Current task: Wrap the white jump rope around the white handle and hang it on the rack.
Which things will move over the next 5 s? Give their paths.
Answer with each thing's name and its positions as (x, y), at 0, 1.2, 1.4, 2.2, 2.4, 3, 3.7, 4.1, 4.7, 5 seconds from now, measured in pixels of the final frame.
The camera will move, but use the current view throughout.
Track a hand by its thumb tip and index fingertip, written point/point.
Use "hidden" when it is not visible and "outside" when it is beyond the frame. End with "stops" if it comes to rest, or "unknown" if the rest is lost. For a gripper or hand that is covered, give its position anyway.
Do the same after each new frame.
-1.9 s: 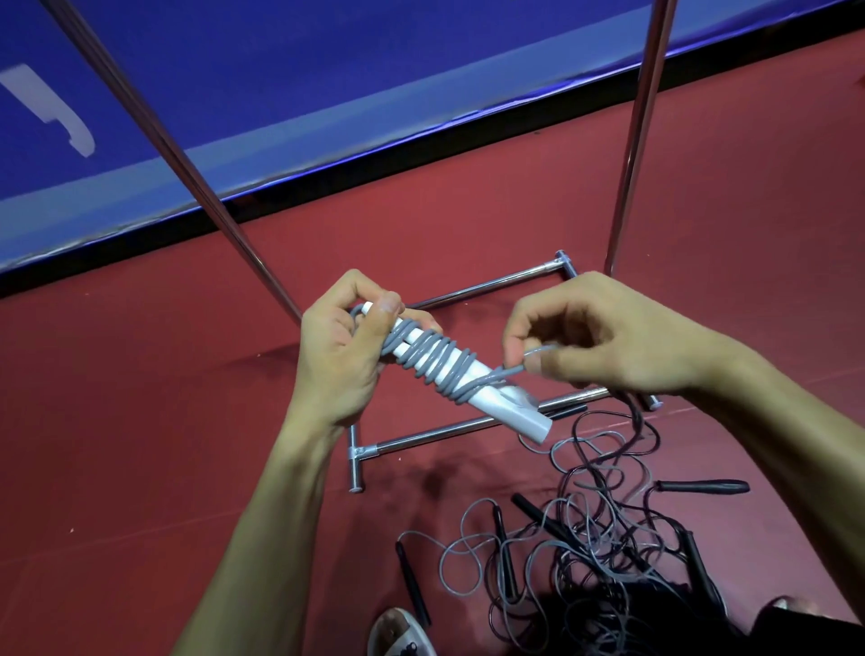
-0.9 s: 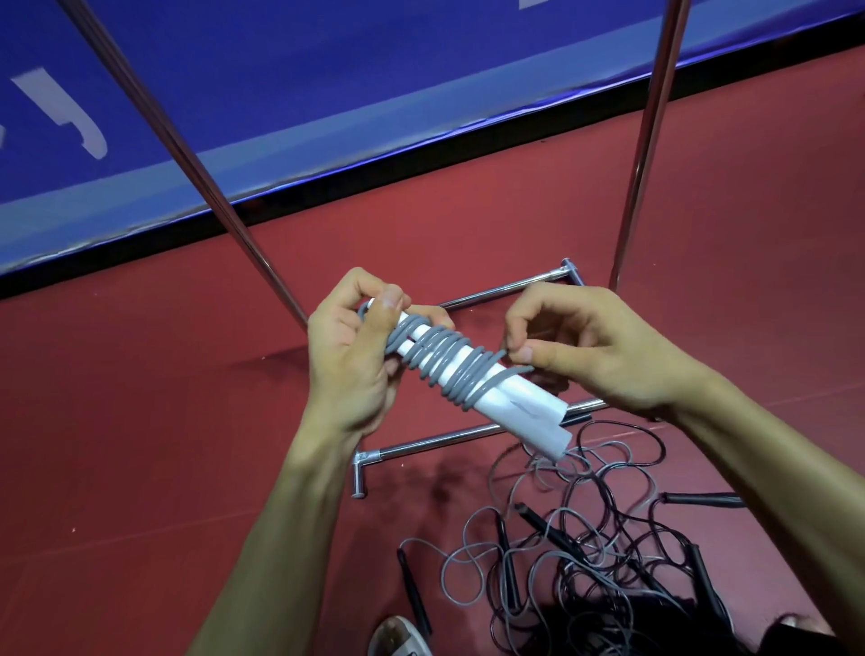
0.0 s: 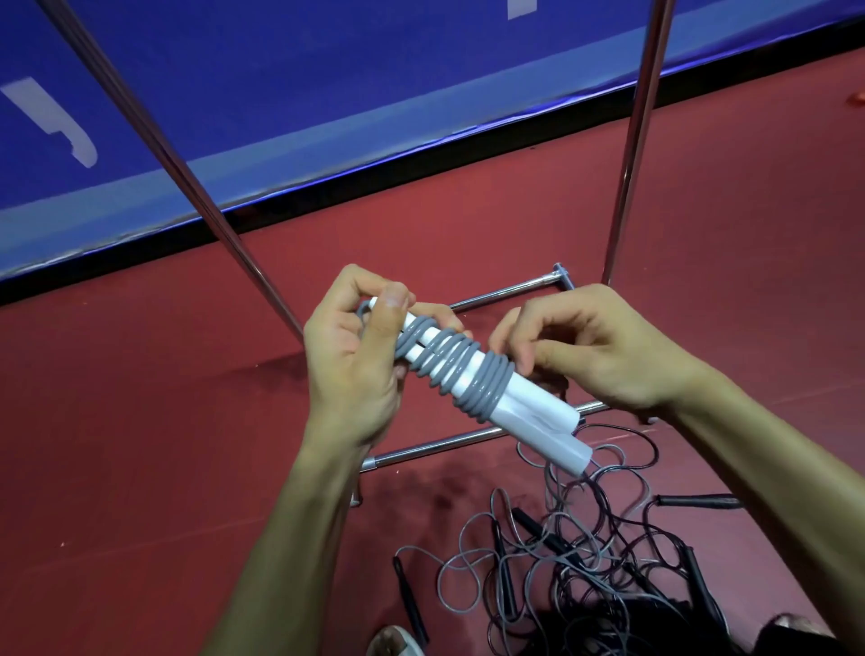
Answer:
white-handled jump rope with gray cord: (473, 380) (477, 356) (488, 371) (511, 377) (513, 365) (439, 299) (440, 329) (443, 343) (444, 346) (458, 381)
left hand: (402, 283)/(401, 306) (408, 282)/(408, 305) (428, 291)/(428, 315) (421, 283)/(424, 303) (408, 278)/(418, 306) (348, 291)/(368, 303) (372, 281)/(375, 299) (387, 294)/(385, 311) (393, 294)/(389, 316) (423, 312)/(419, 337)
right hand: (512, 359)/(527, 370) (464, 399)/(521, 353) (469, 407)/(517, 356) (549, 337)/(544, 336) (524, 329)/(520, 330) (462, 337)/(446, 344) (455, 359)/(440, 380) (456, 383)/(479, 369) (467, 351)/(478, 344) (471, 386)/(477, 390)

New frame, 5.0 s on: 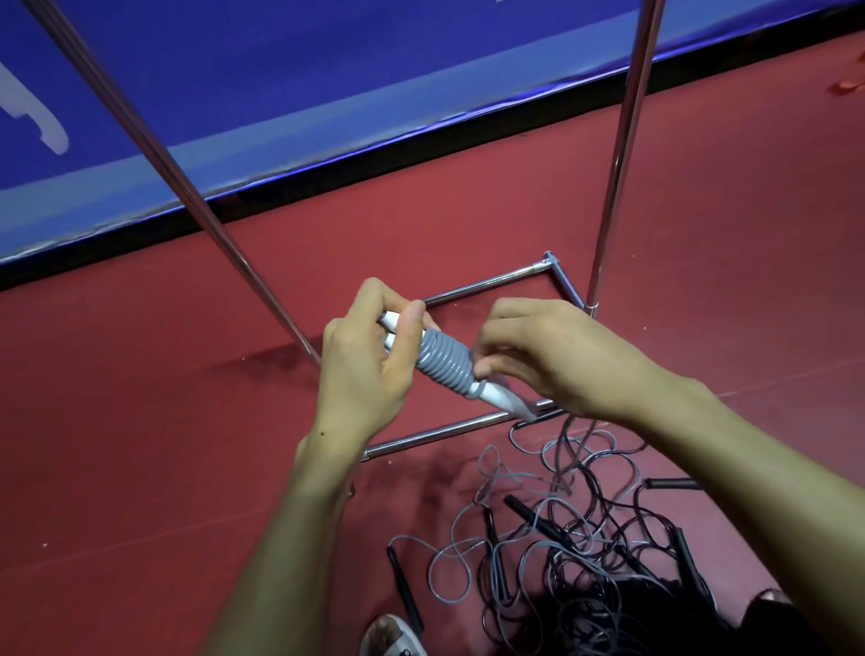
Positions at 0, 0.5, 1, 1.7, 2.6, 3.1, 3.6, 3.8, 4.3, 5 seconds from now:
white-handled jump rope with gray cord: (454, 365) (451, 379) (451, 380) (452, 374) (428, 299) (408, 293) (413, 296) (408, 299) (397, 303) (378, 304)
left hand: (418, 294)/(413, 320) (400, 295)/(390, 320) (388, 289)/(382, 314) (378, 274)/(380, 303) (322, 281)/(341, 296) (306, 277)/(327, 295) (312, 278)/(333, 296) (307, 277)/(328, 295) (295, 274)/(315, 291) (282, 264)/(293, 287)
right hand: (468, 371)/(473, 374) (477, 367)/(465, 356) (492, 354)/(479, 371) (492, 344)/(493, 334) (448, 345)/(444, 352) (446, 341)/(450, 363) (460, 330)/(468, 354) (456, 339)/(440, 356) (450, 360)/(433, 365) (442, 363)/(446, 379)

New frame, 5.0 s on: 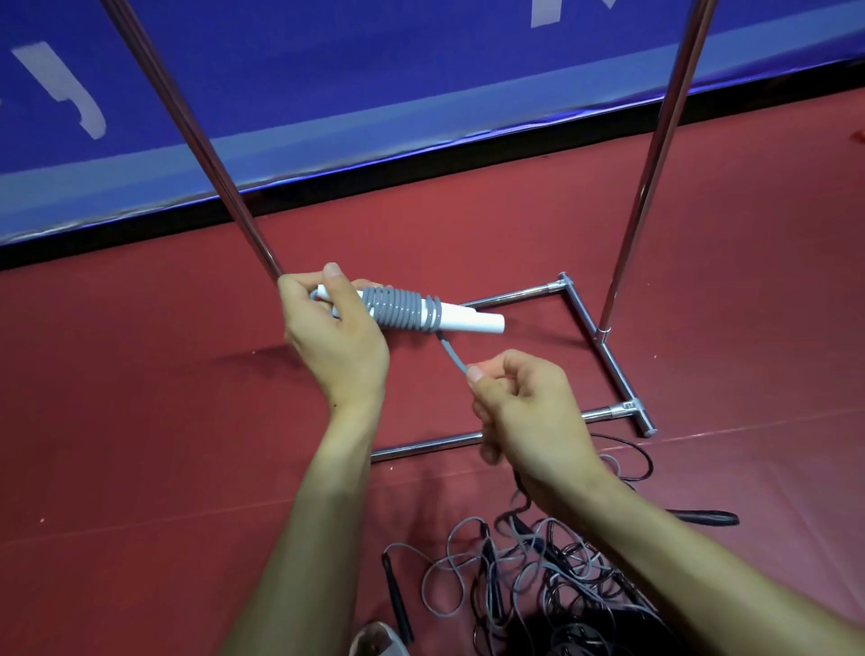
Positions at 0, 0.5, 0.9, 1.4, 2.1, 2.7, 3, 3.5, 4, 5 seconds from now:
white-handled jump rope with gray cord: (411, 311) (431, 324) (458, 348) (467, 369) (456, 320) (442, 332) (415, 328) (440, 343) (460, 370) (451, 328)
left hand: (323, 265)/(332, 288) (361, 269)/(361, 288) (398, 251)/(395, 277) (406, 250)/(408, 280) (380, 306)/(391, 312) (351, 298)/(370, 314) (334, 293)/(344, 305) (377, 272)/(376, 293) (401, 263)/(403, 288) (376, 294)/(388, 304)
right hand: (466, 373)/(469, 389) (480, 353)/(487, 349) (504, 379)/(510, 366) (529, 384)/(543, 368) (496, 328)/(492, 340) (486, 362)/(472, 370) (476, 356)/(472, 392) (489, 367)/(503, 371) (521, 371)/(540, 371) (497, 337)/(502, 353)

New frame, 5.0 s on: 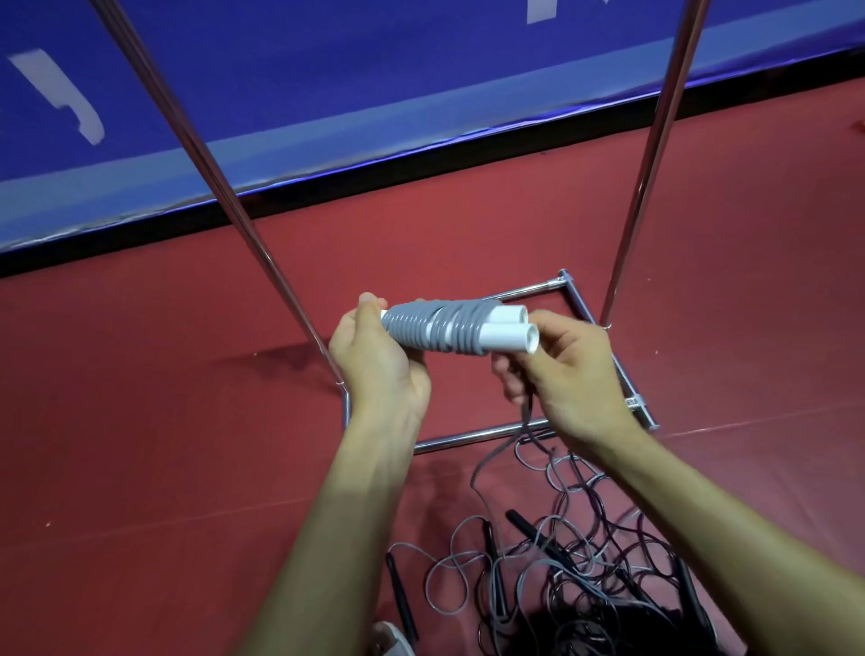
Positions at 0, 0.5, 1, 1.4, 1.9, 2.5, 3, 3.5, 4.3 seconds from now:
white-handled jump rope with gray cord: (449, 327) (413, 327) (415, 333) (418, 326) (444, 352) (454, 366) (451, 361) (458, 362) (456, 349)
left hand: (374, 294)/(385, 305) (315, 288)/(333, 305) (332, 284)/(338, 295) (336, 278)/(343, 288) (373, 269)/(374, 289) (388, 269)/(394, 293) (377, 275)/(386, 296) (387, 274)/(400, 295) (371, 269)/(383, 288)
right hand: (495, 335)/(500, 352) (456, 375)/(459, 373) (469, 371)/(489, 372) (489, 359)/(491, 351) (509, 412)/(513, 390) (518, 376)/(530, 376) (510, 358)/(524, 363) (517, 361)/(531, 361) (540, 333)/(533, 337)

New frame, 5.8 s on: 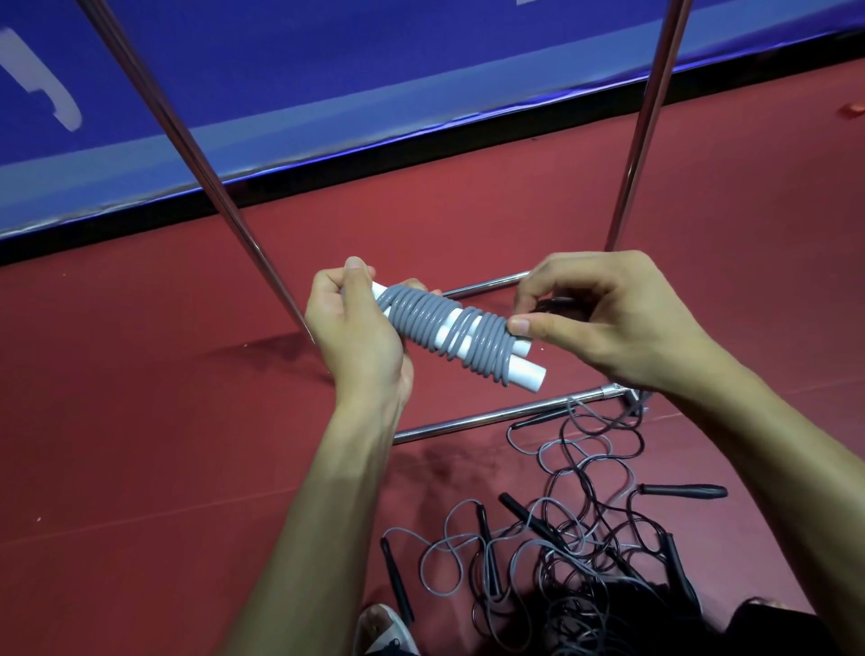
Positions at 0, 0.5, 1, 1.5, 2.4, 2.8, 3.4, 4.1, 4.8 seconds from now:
white-handled jump rope with gray cord: (446, 329) (437, 323) (435, 327) (444, 330) (423, 332) (413, 333) (410, 332) (423, 342) (433, 357)
left hand: (355, 262)/(368, 279) (339, 270)/(352, 285) (341, 280)/(356, 292) (363, 292)/(377, 302) (344, 323)/(355, 326) (324, 290)/(339, 302) (322, 285)/(331, 298) (350, 276)/(353, 298) (364, 270)/(365, 291)
right hand: (508, 324)/(517, 323) (482, 362)/(499, 323) (472, 364)/(480, 309) (507, 289)/(500, 326) (467, 358)/(451, 362) (471, 366)/(456, 398) (470, 366)/(481, 397) (493, 378)/(492, 374) (490, 362)/(492, 365)

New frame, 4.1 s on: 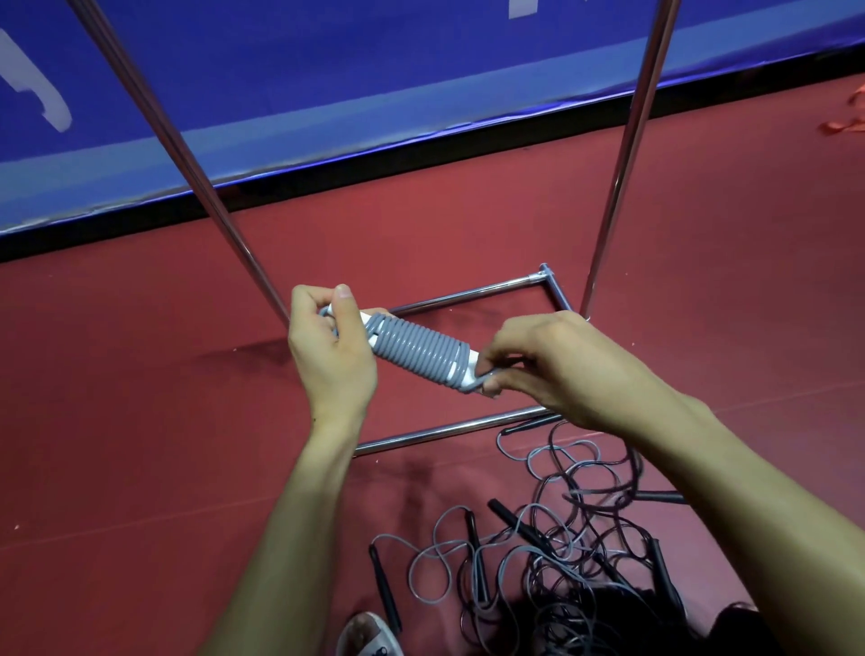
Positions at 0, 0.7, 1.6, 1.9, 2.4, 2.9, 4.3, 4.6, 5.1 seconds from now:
white-handled jump rope with gray cord: (412, 348) (421, 363) (426, 370) (424, 356) (413, 330) (402, 333) (397, 334) (401, 334) (408, 348)
left hand: (340, 282)/(343, 304) (354, 276)/(355, 297) (365, 283)/(372, 304) (366, 290)/(374, 308) (358, 324)/(357, 326) (321, 321)/(334, 327) (310, 287)/(319, 297) (314, 279)/(322, 292) (329, 270)/(335, 292)
right hand: (480, 384)/(480, 380) (477, 368)/(480, 371) (476, 371)/(504, 367) (486, 336)/(497, 341) (458, 347)/(468, 344) (452, 359)/(430, 369) (479, 348)/(473, 357) (472, 376)/(475, 360) (474, 378)/(476, 374)

